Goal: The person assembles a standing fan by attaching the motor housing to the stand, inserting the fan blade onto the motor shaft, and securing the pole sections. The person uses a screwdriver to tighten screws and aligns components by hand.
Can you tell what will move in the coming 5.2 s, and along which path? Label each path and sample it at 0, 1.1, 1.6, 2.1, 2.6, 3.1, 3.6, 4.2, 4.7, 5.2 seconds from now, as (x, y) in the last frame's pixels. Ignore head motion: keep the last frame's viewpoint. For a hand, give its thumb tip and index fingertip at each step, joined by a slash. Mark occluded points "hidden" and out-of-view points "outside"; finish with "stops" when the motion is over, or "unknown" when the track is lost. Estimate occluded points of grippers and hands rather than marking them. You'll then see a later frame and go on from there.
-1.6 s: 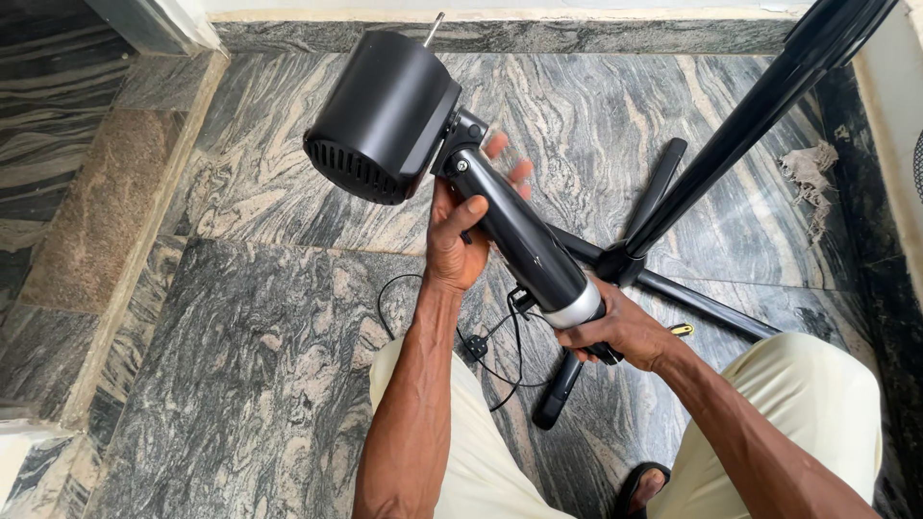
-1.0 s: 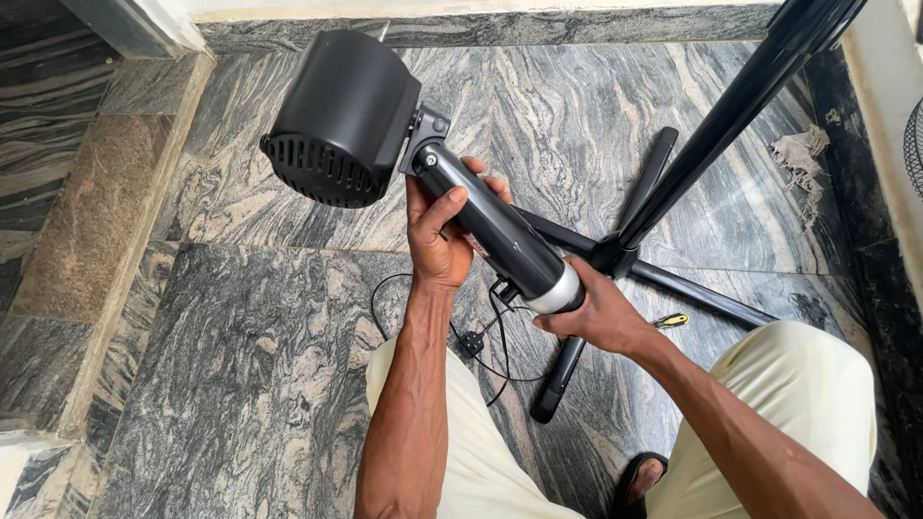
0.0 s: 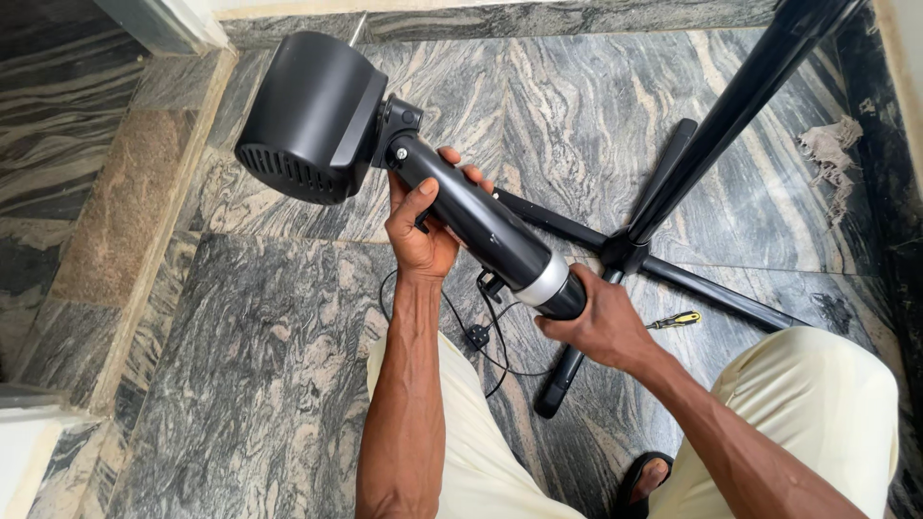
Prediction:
black fan motor housing with neck: (418, 164) (421, 169) (424, 169) (427, 167) (421, 171) (429, 199) (437, 205) (431, 208) stops
left hand: (435, 186)/(418, 143) (429, 190)/(417, 144) (434, 193)/(423, 145) (439, 190)/(426, 144) (425, 195)/(424, 146) (414, 165)/(433, 156) (434, 175)/(431, 168) (416, 172)/(416, 166) (416, 173)/(413, 166) (409, 174)/(408, 169)
right hand: (544, 329)/(554, 288) (542, 340)/(555, 294) (544, 342)/(550, 303) (546, 346)/(546, 304) (553, 354)/(534, 331) (559, 329)/(563, 278) (539, 344)/(546, 297) (544, 341)/(538, 315) (541, 342)/(549, 300) (542, 343)/(540, 320)

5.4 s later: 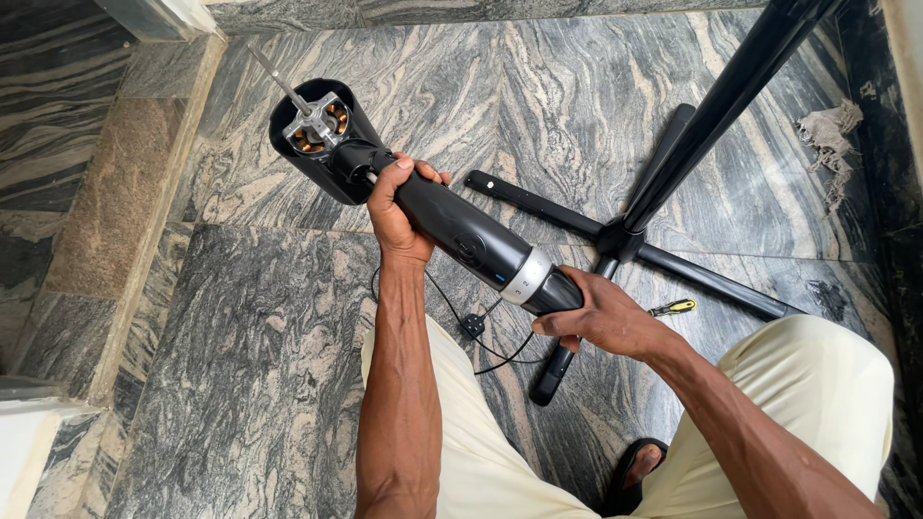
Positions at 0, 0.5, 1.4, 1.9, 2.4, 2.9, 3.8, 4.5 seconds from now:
black fan motor housing with neck: (421, 199) (424, 201) (414, 209) (392, 213) (414, 215) (422, 206) (424, 210) (413, 207)
left hand: (405, 163)/(404, 158) (408, 165)/(408, 162) (365, 169)/(375, 175) (369, 174)/(402, 176) (397, 175)/(428, 178) (384, 170)/(417, 170) (410, 171)/(442, 174) (398, 166)/(428, 166)
right hand: (540, 333)/(538, 304) (547, 330)/(544, 313) (541, 294)/(566, 235) (429, 295)/(446, 226) (402, 294)/(413, 234) (536, 267)/(557, 222) (435, 286)/(450, 197) (425, 282)/(438, 200)

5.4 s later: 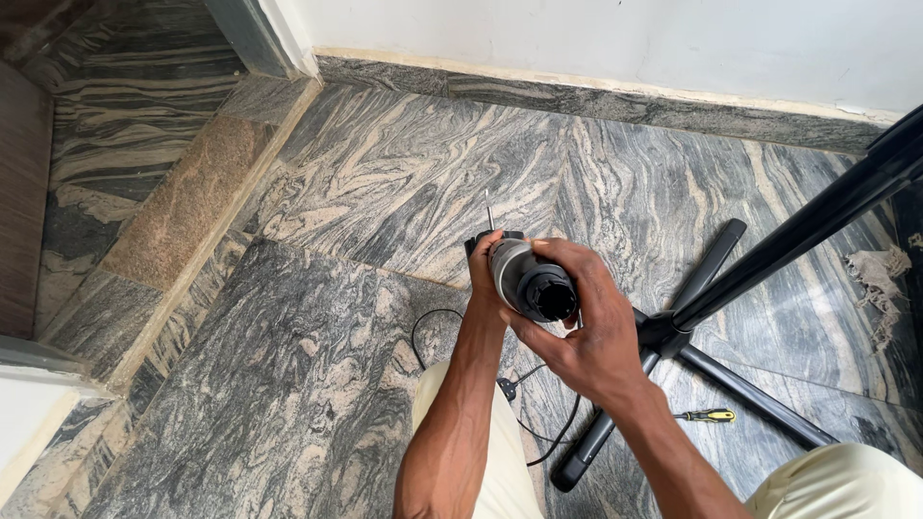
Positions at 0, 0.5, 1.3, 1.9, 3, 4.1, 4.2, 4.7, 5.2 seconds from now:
black fan motor housing with neck: (512, 265) (516, 265) (514, 263) (507, 258) (525, 251) (526, 254) (525, 254) (532, 254) (535, 253)
left hand: (496, 231)/(521, 239) (498, 229)/(520, 237) (497, 236)/(518, 241) (491, 228)/(526, 232) (512, 218)/(518, 216) (517, 221)/(521, 221) (517, 221)/(522, 221) (524, 223)/(531, 224) (532, 223)/(533, 219)
right hand: (502, 318)/(535, 247) (507, 317)/(538, 249) (512, 302)/(565, 252) (520, 314)/(566, 253) (603, 374)/(605, 375) (600, 404)/(609, 390) (597, 403)/(611, 390) (615, 405)/(606, 405) (601, 413)/(609, 392)

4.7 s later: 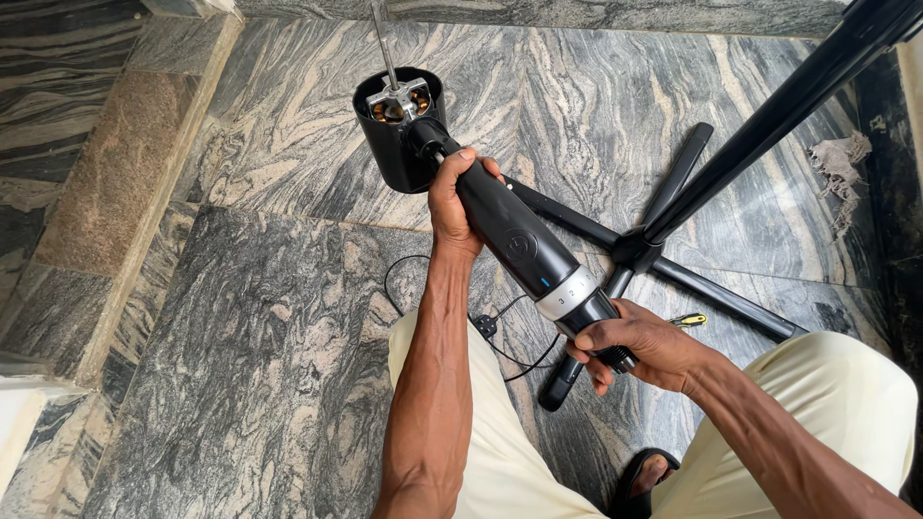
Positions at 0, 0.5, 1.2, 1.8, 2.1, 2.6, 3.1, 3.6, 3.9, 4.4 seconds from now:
black fan motor housing with neck: (480, 189) (484, 188) (493, 189) (483, 191) (484, 189) (482, 189) (490, 191) (483, 181) (502, 183) (512, 172)
left hand: (468, 154)/(477, 153) (476, 153)/(477, 149) (491, 158)/(490, 150) (472, 154)/(473, 149) (473, 156)/(471, 149) (471, 158)/(474, 151) (483, 159)/(484, 149) (442, 151)/(492, 134) (421, 154)/(514, 117) (441, 148)/(511, 126)
right hand: (583, 340)/(574, 339) (570, 347)/(577, 323) (549, 320)/(567, 273) (563, 301)/(583, 267) (558, 308)/(599, 255) (573, 305)/(581, 285) (547, 317)/(578, 275) (538, 316)/(586, 268) (544, 315)/(604, 270) (554, 312)/(593, 255)

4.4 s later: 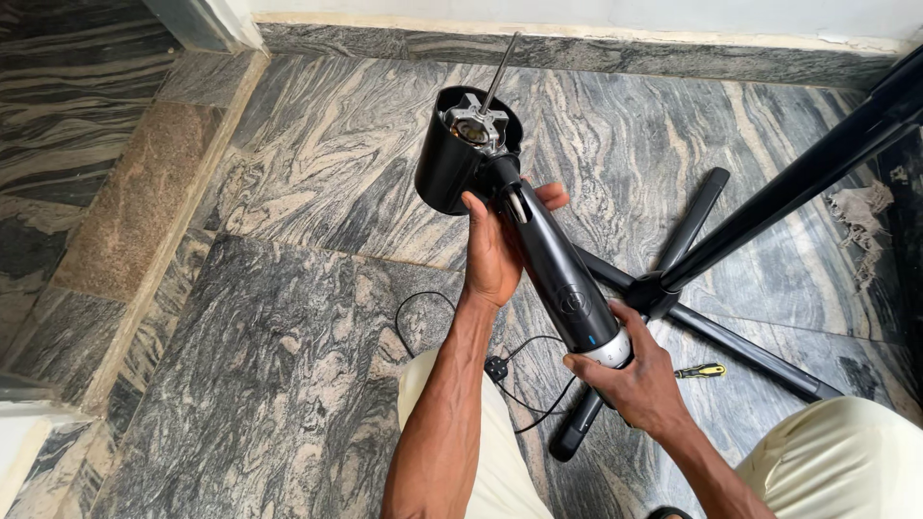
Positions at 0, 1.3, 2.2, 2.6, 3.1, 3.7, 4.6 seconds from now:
black fan motor housing with neck: (529, 222) (532, 239) (518, 240) (531, 230) (553, 224) (558, 223) (558, 219)
left hand: (461, 199)/(529, 178) (522, 196)/(522, 194) (513, 200)/(468, 168) (512, 200)/(478, 163) (522, 198)/(482, 150) (538, 219)/(482, 147) (528, 191)/(498, 157)
right hand: (569, 364)/(609, 306) (614, 325)/(585, 318) (576, 374)/(598, 301) (585, 371)/(585, 308) (630, 360)/(589, 340) (639, 353)/(594, 324) (595, 353)/(606, 299)

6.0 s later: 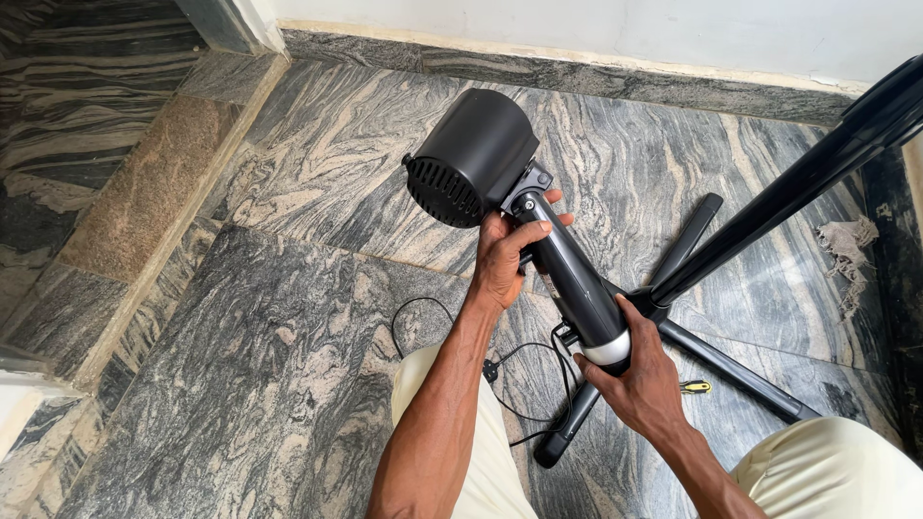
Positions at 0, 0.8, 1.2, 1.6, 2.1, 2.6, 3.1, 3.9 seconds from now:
black fan motor housing with neck: (537, 228) (534, 235) (532, 234) (528, 232) (526, 230) (526, 230) (521, 229) (513, 230)
left hand: (547, 230)/(548, 195) (540, 213)/(544, 206) (540, 210)/(542, 203) (531, 207)/(534, 198) (531, 205)/(537, 195) (530, 209)/(538, 194) (524, 205)/(529, 193) (511, 204)/(520, 197)
right hand: (579, 362)/(621, 297) (583, 367)/(598, 312) (590, 364)/(614, 300) (590, 360)/(616, 306) (605, 353)/(609, 319) (607, 353)/(604, 323) (588, 377)/(612, 309) (592, 384)/(605, 327)

